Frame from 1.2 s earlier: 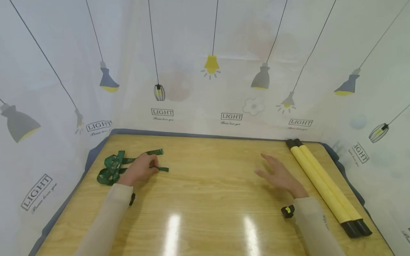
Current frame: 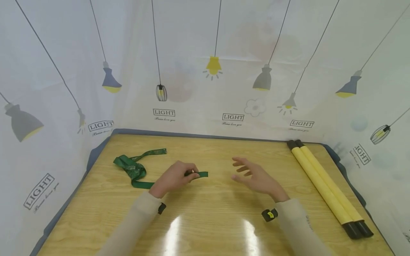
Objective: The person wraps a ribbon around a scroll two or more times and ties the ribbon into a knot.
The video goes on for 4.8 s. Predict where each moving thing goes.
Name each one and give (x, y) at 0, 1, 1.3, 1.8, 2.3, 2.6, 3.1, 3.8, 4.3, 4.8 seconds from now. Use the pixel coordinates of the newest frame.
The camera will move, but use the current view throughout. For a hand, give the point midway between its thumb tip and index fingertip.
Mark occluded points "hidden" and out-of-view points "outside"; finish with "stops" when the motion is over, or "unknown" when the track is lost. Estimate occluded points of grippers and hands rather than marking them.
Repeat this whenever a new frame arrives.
green ribbon: (133, 169) (139, 171) (141, 171) (145, 173) (188, 178) (188, 178) (190, 178) (191, 182) stops
left hand: (200, 174) (215, 184) (208, 181) (196, 178) (184, 178) (175, 178) (156, 176) stops
right hand: (231, 165) (223, 185) (227, 181) (242, 175) (260, 172) (267, 172) (281, 175) (291, 184) (292, 182) (297, 164)

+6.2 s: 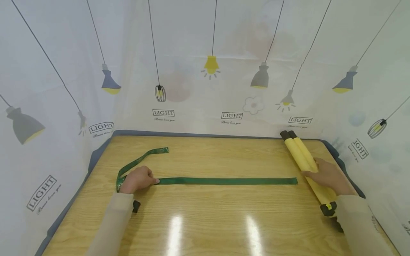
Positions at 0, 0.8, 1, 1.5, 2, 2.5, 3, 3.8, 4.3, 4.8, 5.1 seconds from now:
green ribbon: (192, 181) (192, 181) (192, 181) (192, 181) (192, 181) (193, 181) (192, 181) (193, 177) (196, 182) (202, 184) (205, 183)
yellow scroll with dark end caps: (312, 176) (271, 170) (258, 172) (232, 179) (220, 181) stops
right hand: (305, 163) (266, 159) (255, 160) (230, 168) (218, 172) (217, 171) (227, 165) (242, 175) (247, 176) (266, 168) (278, 164)

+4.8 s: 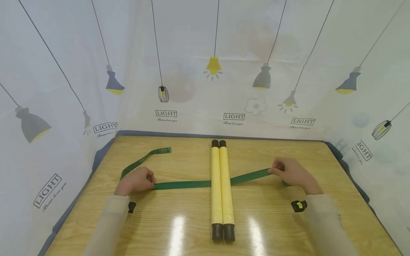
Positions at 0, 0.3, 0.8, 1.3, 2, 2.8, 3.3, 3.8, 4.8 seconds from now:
left hand: (158, 183) (154, 182) (146, 181) (137, 178) (118, 171) (149, 169) (172, 181) (175, 184) (183, 160)
right hand: (268, 169) (281, 165) (297, 160) (316, 161) (328, 165) (301, 163) (280, 168) (276, 180) (264, 162)

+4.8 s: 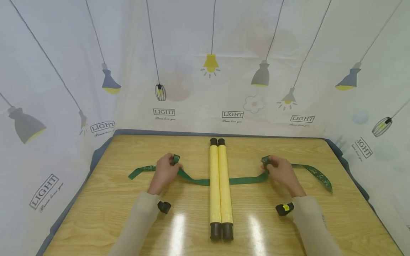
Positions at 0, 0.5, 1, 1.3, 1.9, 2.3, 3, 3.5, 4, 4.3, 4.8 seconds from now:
green ribbon: (208, 182) (208, 182) (208, 181) (224, 157) (222, 161) (220, 160) (222, 166) (220, 166) (222, 166) (223, 167) (222, 170)
left hand: (182, 159) (199, 155) (212, 157) (221, 160) (221, 160) (220, 156) (221, 160) (220, 168) (216, 159) (219, 160) (219, 157)
right hand: (263, 161) (250, 153) (236, 148) (227, 152) (223, 162) (224, 163) (226, 162) (227, 162) stops

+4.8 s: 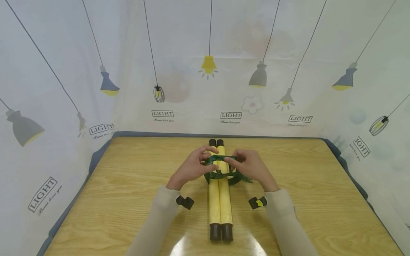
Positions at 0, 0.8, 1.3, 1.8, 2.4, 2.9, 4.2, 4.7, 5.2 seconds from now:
green ribbon: (221, 171) (216, 162) (219, 158) (219, 170) (219, 176) stops
left hand: (218, 158) (200, 154) (190, 152) (176, 157) (160, 164) (155, 173) (115, 177) (127, 176) (164, 175)
right hand: (228, 161) (237, 155) (245, 152) (258, 157) (265, 164) (266, 172) (303, 171) (312, 166) (300, 165)

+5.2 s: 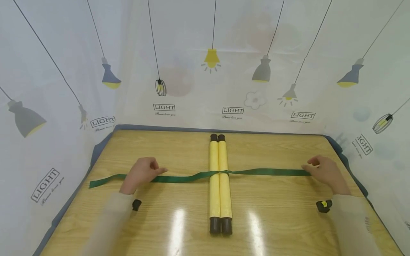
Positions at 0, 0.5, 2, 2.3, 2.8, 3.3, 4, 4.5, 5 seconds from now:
left hand: (165, 169) (190, 177) (201, 168) (205, 166) (210, 164) (212, 166) (215, 165) (215, 161) (215, 161)
right hand: (301, 162) (293, 169) (279, 156) (270, 152) (250, 148) (234, 145) (213, 148) (214, 154) (212, 160)

